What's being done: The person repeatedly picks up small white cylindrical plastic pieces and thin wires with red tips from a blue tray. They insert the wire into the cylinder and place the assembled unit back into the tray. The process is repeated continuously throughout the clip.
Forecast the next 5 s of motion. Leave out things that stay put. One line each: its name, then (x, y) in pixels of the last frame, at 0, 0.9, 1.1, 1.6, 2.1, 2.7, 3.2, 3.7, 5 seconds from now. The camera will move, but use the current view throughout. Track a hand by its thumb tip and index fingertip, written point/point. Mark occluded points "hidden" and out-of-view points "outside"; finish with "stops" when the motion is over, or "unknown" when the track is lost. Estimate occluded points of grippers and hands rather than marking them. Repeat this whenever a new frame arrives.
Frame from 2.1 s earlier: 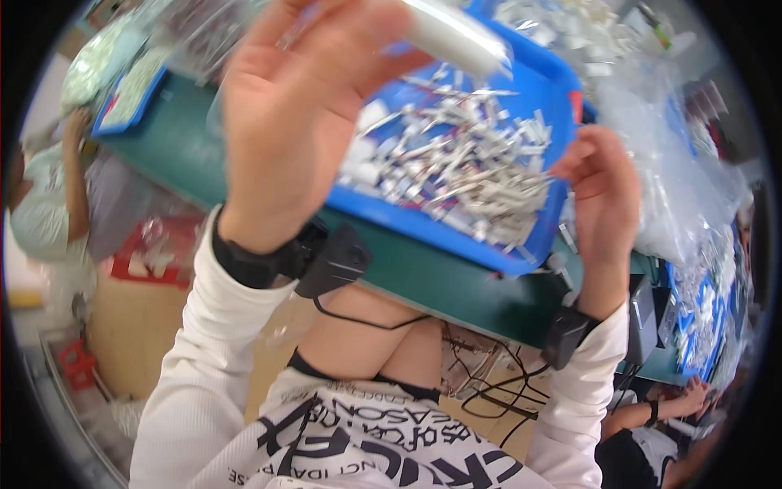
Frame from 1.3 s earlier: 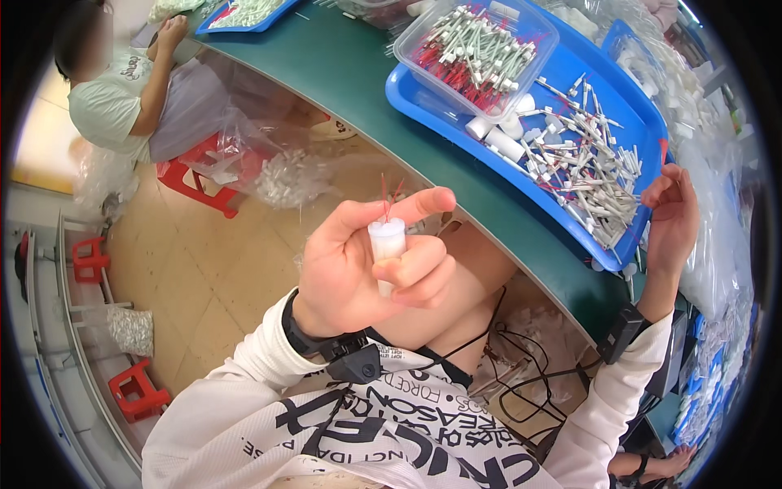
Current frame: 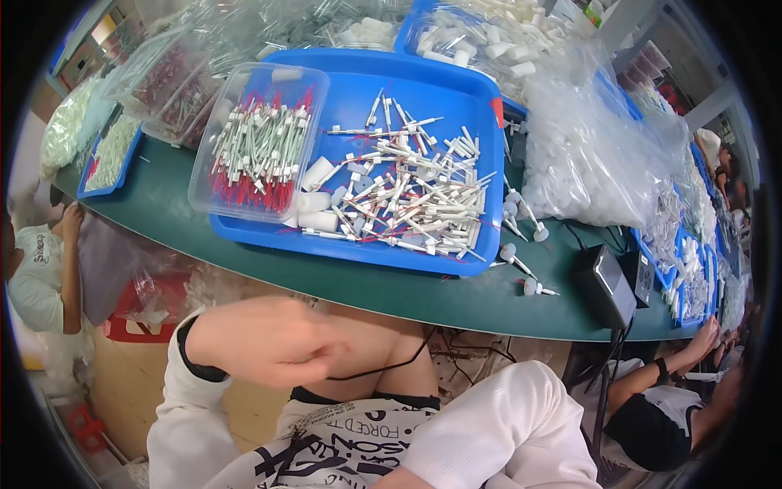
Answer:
thin white wired rod: hidden (427, 91) (416, 67) (418, 91) hidden hidden hidden hidden hidden
clear plastic tube: hidden (459, 147) (466, 135) (471, 124) hidden hidden hidden hidden hidden
white wired rod with round translucent cap: hidden hidden hidden hidden hidden hidden (405, 95) (456, 98) (454, 103)
left hand: (329, 355)/(340, 349) (434, 109)/(435, 106) (421, 71)/(436, 65) (419, 88)/(429, 96) (388, 137)/(390, 119) (347, 182)/(364, 158) (413, 111)/(415, 71) (430, 98)/(437, 90) (438, 116)/(433, 90)
right hand: outside (468, 169)/(477, 154) (475, 154)/(487, 140) (479, 148)/(492, 131) (443, 173)/(437, 163) (463, 148)/(462, 137) (498, 137)/(497, 126) (500, 118)/(497, 105) (503, 139)/(506, 110)

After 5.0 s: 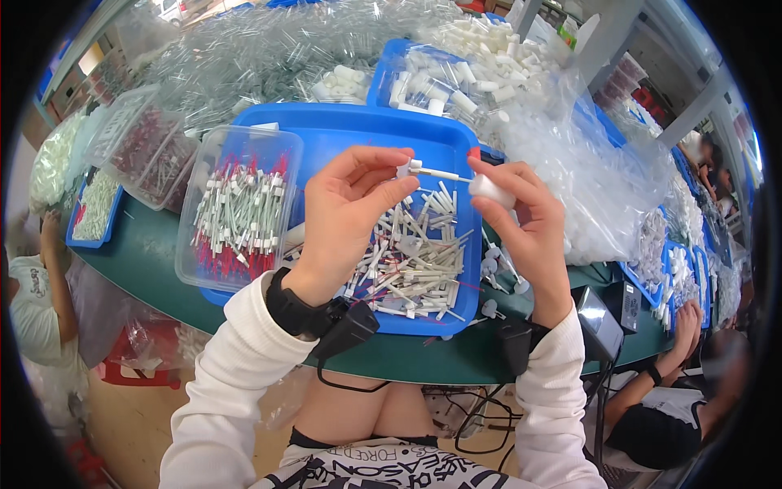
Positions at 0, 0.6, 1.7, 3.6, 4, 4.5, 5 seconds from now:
white wired rod with round translucent cap: (425, 171) (440, 186) (445, 210) hidden (419, 183) (430, 204) (433, 207)
white cylinder: (492, 191) (488, 192) (468, 211) (428, 190) (446, 191) (457, 213) (460, 213)
clear plastic tube: hidden hidden hidden (473, 198) (468, 198) (461, 214) (463, 214)
left hand: (409, 186)/(403, 159) (422, 205)/(420, 189) (431, 220)/(427, 204) (418, 184)/(422, 176) (414, 193)/(421, 171) (418, 214)/(427, 188) (418, 218)/(432, 195)
right hand: (477, 202)/(478, 171) (474, 208)/(477, 173) (471, 230)/(477, 202) (461, 219)/(462, 180) (464, 214)/(466, 180) (454, 229)/(455, 194) (456, 225)/(457, 191)

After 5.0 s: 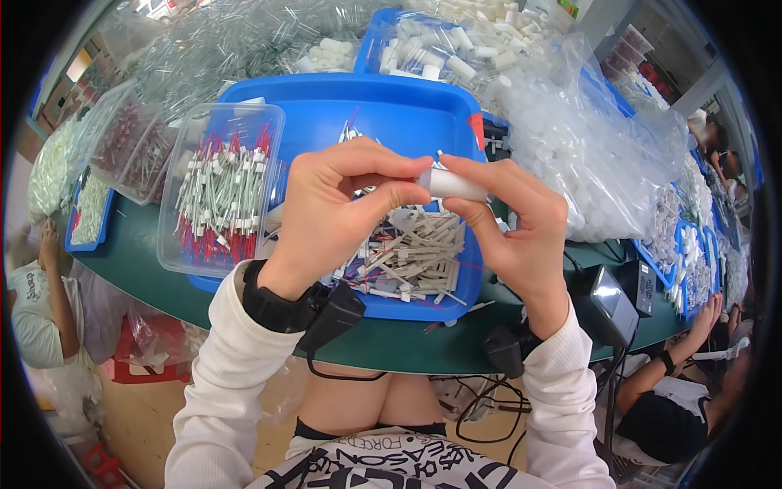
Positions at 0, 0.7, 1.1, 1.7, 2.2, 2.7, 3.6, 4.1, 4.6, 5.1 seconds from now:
white wired rod with round translucent cap: (426, 180) (428, 179) (431, 180) (431, 186) (436, 191) (434, 177) (467, 187) (470, 208) (479, 205) (445, 185)
white cylinder: (458, 186) (461, 185) (466, 186) (466, 194) (468, 197) (473, 185) (467, 211) (469, 231) (476, 227) (460, 204)
clear plastic tube: (462, 187) (465, 187) (469, 187) (470, 195) (472, 198) (476, 186) (467, 213) (469, 233) (476, 229) (462, 206)
left hand: (411, 194)/(424, 167) (411, 195)/(424, 162) (414, 196)/(427, 161) (417, 206)/(423, 163) (417, 200)/(431, 171) (418, 204)/(428, 156) (433, 213)/(447, 169) (444, 217)/(460, 191) (457, 223)/(466, 184) (429, 210)/(438, 151)
right hand: (454, 200)/(453, 161) (450, 199)/(457, 167) (450, 199)/(459, 164) (449, 211)/(459, 168) (450, 215)/(460, 173) (457, 210)/(474, 162) (523, 158)/(429, 205) (492, 181)/(462, 246) (495, 177)/(471, 242) (459, 198)/(422, 179)

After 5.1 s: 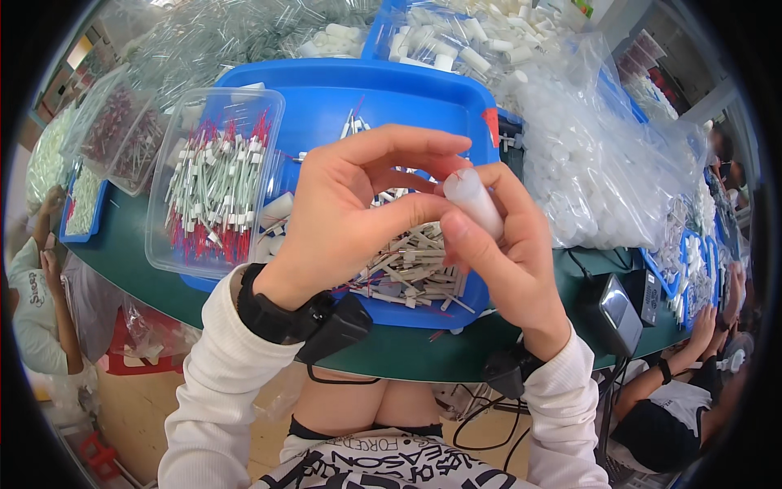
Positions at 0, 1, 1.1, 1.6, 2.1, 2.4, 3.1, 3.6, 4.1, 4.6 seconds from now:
white wired rod with round translucent cap: (461, 185) (423, 132) (406, 127) (228, 374) hidden hidden hidden hidden hidden hidden
white cylinder: (477, 207) (460, 157) (444, 153) (242, 375) hidden hidden hidden hidden hidden hidden
clear plastic tube: (479, 209) (462, 158) (447, 155) (244, 376) hidden hidden hidden hidden hidden hidden
left hand: (443, 212)/(454, 146) (407, 148)/(415, 116) (375, 150)/(378, 107) (227, 376)/(219, 370) (294, 358)/(287, 348) (283, 433)/(297, 418) (406, 193)/(414, 173) (345, 204)/(350, 181) (267, 197)/(275, 159) (278, 275)/(282, 255)
right hand: (477, 201)/(435, 176) (496, 187)/(486, 169) (491, 176)/(474, 161) (516, 167)/(497, 158) (468, 201)/(466, 185) (450, 248)/(455, 229) (469, 198)/(481, 199) (421, 204)/(427, 192) (387, 239)/(381, 214) (414, 184)/(423, 159)

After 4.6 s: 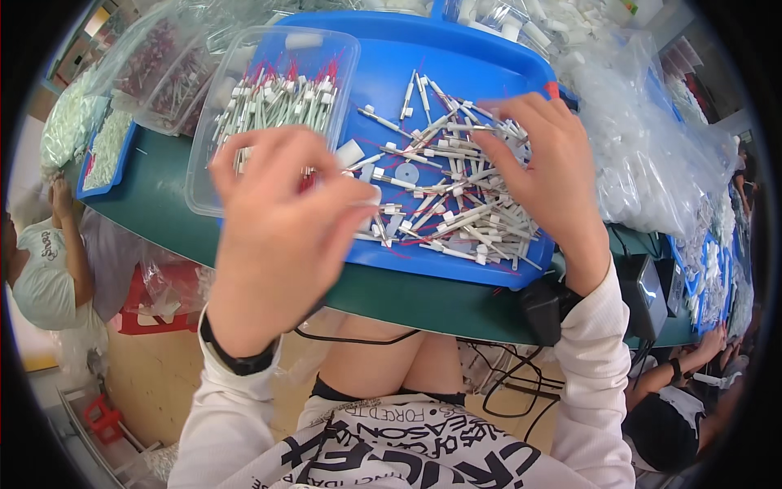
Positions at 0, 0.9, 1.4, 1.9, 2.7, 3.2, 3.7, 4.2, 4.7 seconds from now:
white wired rod with round translucent cap: (373, 197) (512, 115) (518, 77) (501, 70) (506, 71) (525, 88) (538, 109) (537, 132) (479, 78)
white cylinder: hidden hidden hidden (568, 14) (582, 119) (598, 132) (576, 136) (560, 142) (505, 82)
left hand: (346, 214)/(356, 191) (507, 131)/(494, 98) (512, 92)/(501, 81) (498, 82)/(482, 60) (486, 69)/(482, 46) (502, 96)/(504, 63) (513, 116)/(525, 88) (521, 140)/(531, 109) (507, 97)/(492, 58)
right hand: (489, 137)/(499, 115) (564, 44)/(558, 38) (528, 32)/(533, 28) (564, 39)/(558, 6) (570, 129)/(569, 100) (591, 144)/(584, 111) (573, 151)/(571, 117) (557, 160)/(561, 122) (509, 161)/(521, 143)

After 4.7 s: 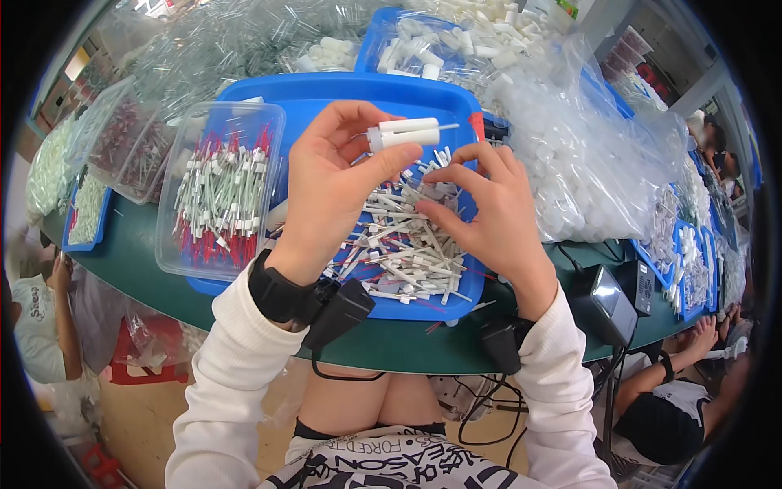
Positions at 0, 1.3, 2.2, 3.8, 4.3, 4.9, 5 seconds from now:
white wired rod with round translucent cap: (384, 134) (398, 171) (430, 175) (440, 177) (439, 188) stops
white cylinder: (409, 133) (429, 177) (457, 188) (477, 181) (476, 197) (468, 191) (469, 190)
clear plastic tube: (436, 193) (467, 180) (461, 189) (482, 182) (479, 198) (471, 192) (473, 191)
left hand: (410, 148)/(396, 111) (418, 177)/(421, 159) (420, 180)/(423, 163) (425, 195)/(437, 159) (425, 208)/(439, 169) (415, 200)/(433, 167) (414, 201)/(434, 169)
right hand: (434, 204)/(444, 184) (465, 195)/(470, 155) (455, 206)/(453, 170) (460, 203)/(473, 154) (459, 211)/(465, 173) stops

